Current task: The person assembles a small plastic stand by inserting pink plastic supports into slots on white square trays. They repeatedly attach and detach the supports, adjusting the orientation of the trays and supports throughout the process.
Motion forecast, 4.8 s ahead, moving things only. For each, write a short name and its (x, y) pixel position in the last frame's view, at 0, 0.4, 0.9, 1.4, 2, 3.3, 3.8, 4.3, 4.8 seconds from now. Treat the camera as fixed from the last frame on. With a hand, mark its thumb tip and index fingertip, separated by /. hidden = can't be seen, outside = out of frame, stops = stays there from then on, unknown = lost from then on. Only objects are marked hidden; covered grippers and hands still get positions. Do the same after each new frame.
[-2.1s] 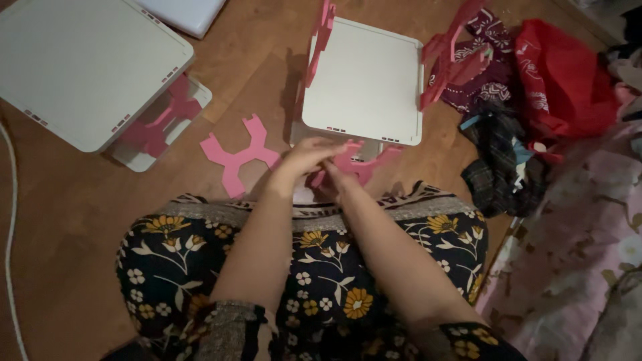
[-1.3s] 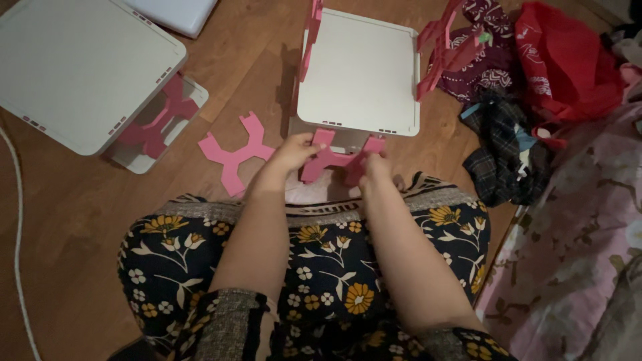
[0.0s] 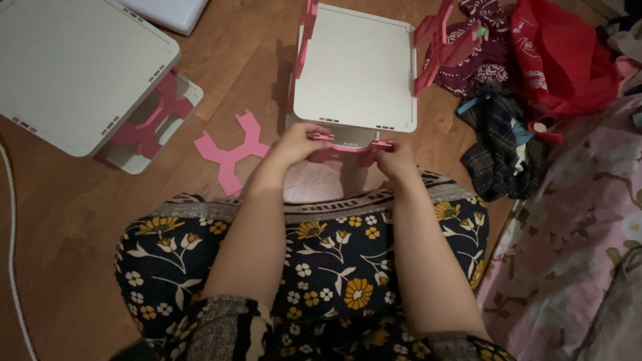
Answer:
pink X-shaped plastic support: (349, 152) (345, 161) (336, 171) (330, 175) (318, 181) (307, 182) stops
pink X-shaped plastic support: (239, 153) (239, 153) (236, 150) (237, 150) (242, 128) (315, 157) (338, 151) (342, 142) (336, 137)
left hand: (328, 145)/(329, 134) (324, 144)/(324, 139) (213, 144)/(203, 147) (217, 159)/(209, 161) (225, 133)/(219, 133) (289, 156)/(293, 151) (315, 154)/(314, 148) (316, 142)/(314, 135) (309, 135)/(306, 129)
right hand: (375, 153)/(372, 148) (372, 152)/(374, 147) (362, 158)/(362, 154) (356, 165)/(360, 159) (342, 173)/(346, 166) (343, 153)/(344, 144) (363, 149)/(368, 139) (369, 136)/(372, 129) (366, 133)/(366, 127)

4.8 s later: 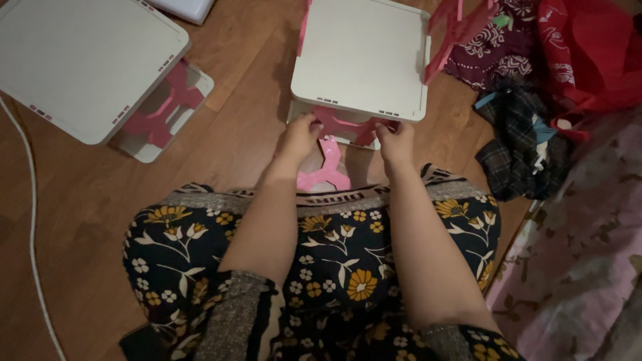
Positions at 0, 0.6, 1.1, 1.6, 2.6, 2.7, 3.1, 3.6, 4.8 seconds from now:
pink X-shaped plastic support: (347, 128) (340, 120) (333, 118) (331, 117) (328, 119) (328, 118) (328, 118) (328, 138) (328, 116)
white tray stand with protruding pink supports: (362, 55) (357, 54) (353, 54) (350, 61) stops
left hand: (320, 127)/(318, 121) (312, 118)/(310, 106) (290, 126)/(298, 110) (288, 127)/(292, 116) (294, 121)/(294, 117) (294, 121)/(295, 118) (302, 125)/(297, 111) (311, 110)/(310, 104) (309, 100)/(304, 81)
right hand: (378, 125)/(378, 120) (373, 119)/(374, 114) (367, 118)/(364, 116) (363, 121)/(364, 115) (361, 123)/(365, 114) (360, 124)/(364, 114) (357, 125)/(366, 113) (359, 118)/(363, 112) (358, 120)/(362, 110)

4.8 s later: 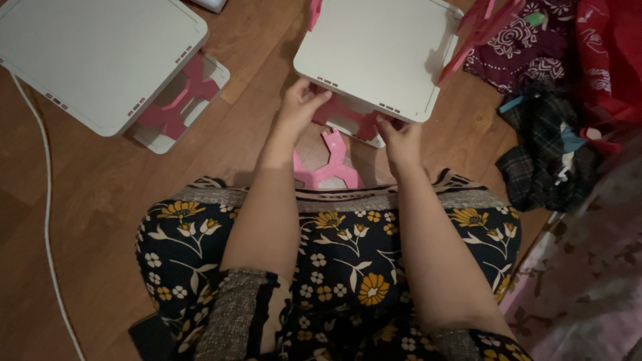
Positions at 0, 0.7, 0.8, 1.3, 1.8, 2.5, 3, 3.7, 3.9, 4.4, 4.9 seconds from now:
white tray stand with protruding pink supports: (376, 53) (376, 53) (376, 53) (371, 58) (372, 59) (372, 59) (371, 65) (372, 63) (370, 57) (377, 54) (372, 55)
left hand: (328, 96)/(324, 75) (324, 118)/(317, 96) (313, 129)/(317, 108) (311, 117)/(311, 109) (309, 113)/(310, 105) (305, 106)/(309, 110) (307, 115)/(309, 107) (328, 122)/(317, 111) (324, 120)/(317, 112) (327, 121)/(320, 114) (336, 123)/(318, 113)
right hand: (379, 120)/(384, 110) (380, 119)/(384, 111) (380, 120)/(386, 111) (377, 122)/(389, 111) (374, 123)/(382, 116) (375, 126)/(375, 121) (371, 130)/(375, 121) (370, 132)/(373, 123) (368, 133)/(376, 126) (445, 49)/(429, 76) (419, 70)/(409, 93)

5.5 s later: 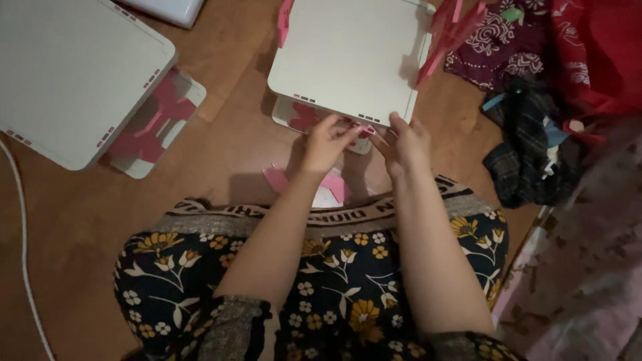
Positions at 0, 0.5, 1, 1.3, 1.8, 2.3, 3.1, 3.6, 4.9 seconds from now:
pink X-shaped plastic support: (322, 121) (325, 121) (322, 118) (325, 120) (298, 116) (308, 106) hidden hidden (261, 116)
white tray stand with protruding pink supports: (349, 57) (352, 60) (354, 53) (354, 49) (329, 44) (337, 41) (344, 41) (345, 41) (315, 49)
left hand: (359, 128)/(357, 117) (359, 127)/(359, 120) (357, 117)/(358, 121) (358, 117)/(359, 123) (304, 100)/(307, 104) (386, 76)/(383, 63) (373, 86)/(368, 76) (375, 94)/(369, 79) (251, 106)/(256, 103)
right hand: (394, 116)/(393, 112) (393, 117)/(389, 113) (401, 108)/(398, 117) (413, 98)/(409, 104) (362, 120)/(369, 100) (362, 113)/(364, 103) (355, 120)/(368, 96) (359, 112)/(367, 99) (265, 56)/(273, 87)

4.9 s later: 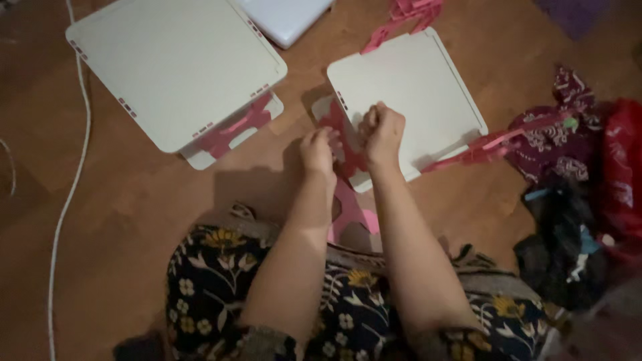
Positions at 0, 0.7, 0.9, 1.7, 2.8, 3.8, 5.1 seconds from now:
pink X-shaped plastic support: (344, 143) (362, 157) (357, 153) (379, 163) (487, 177) stops
white tray stand with protruding pink supports: (407, 102) (424, 118) (423, 113) (432, 109) (460, 101) (486, 98) (486, 98)
two-tier white and pink tray stand: (178, 63) (178, 63) (178, 63) (178, 63) (170, 26) (236, 43) (272, 32)
left hand: (327, 128)/(331, 127) (354, 135)/(351, 119) (352, 136)/(352, 119) (357, 141)/(350, 126) (144, 111)/(131, 133) (279, 115)/(264, 111) (231, 123)/(222, 115)
right hand: (381, 98)/(376, 126) (447, 32)/(430, 69) (388, 60)/(386, 87) (454, 130)/(440, 159) (413, 149)/(421, 124) (406, 153)/(413, 133) (372, 148)/(379, 127)

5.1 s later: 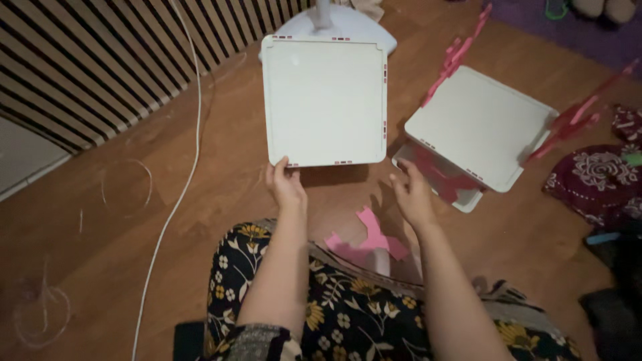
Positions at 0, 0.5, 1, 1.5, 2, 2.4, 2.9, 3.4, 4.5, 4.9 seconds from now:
two-tier white and pink tray stand: (325, 101) (332, 99) (326, 98) (333, 99) (332, 101) (343, 115) (347, 139) (336, 153) (338, 166) (345, 166)
left hand: (284, 160)/(279, 155) (285, 166)/(282, 162) (282, 168)/(281, 163) (285, 166)/(283, 162) (284, 165)/(284, 162) (290, 159)/(293, 159) (305, 144)/(303, 141) (275, 126)/(282, 128) (277, 137)/(292, 137) (271, 136)/(295, 137)
right hand: (393, 176)/(399, 159) (396, 166)/(404, 142) (398, 165)/(403, 142) (401, 168)/(406, 144) (400, 171)/(404, 147) (403, 175)/(404, 153) (410, 171)/(417, 141) (418, 176)/(410, 170) (405, 168)/(406, 169) (408, 161)/(408, 164)

